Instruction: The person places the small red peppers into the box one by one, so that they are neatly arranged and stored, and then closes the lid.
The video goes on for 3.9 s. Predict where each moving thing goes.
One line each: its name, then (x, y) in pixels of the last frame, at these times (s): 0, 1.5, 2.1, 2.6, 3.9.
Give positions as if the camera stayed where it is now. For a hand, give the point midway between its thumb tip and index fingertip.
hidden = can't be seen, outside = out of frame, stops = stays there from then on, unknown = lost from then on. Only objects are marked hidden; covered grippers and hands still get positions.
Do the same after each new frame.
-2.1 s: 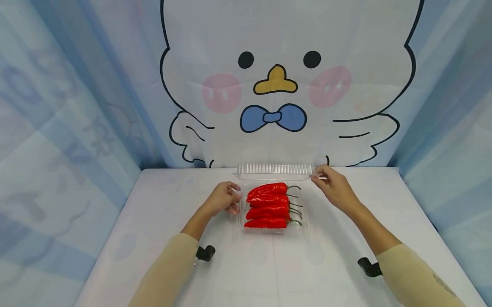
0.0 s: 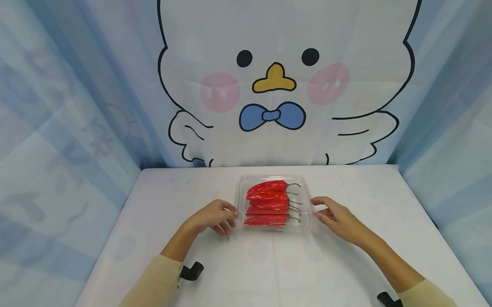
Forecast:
left hand: (239, 214) (238, 226) stops
right hand: (313, 206) (311, 226) stops

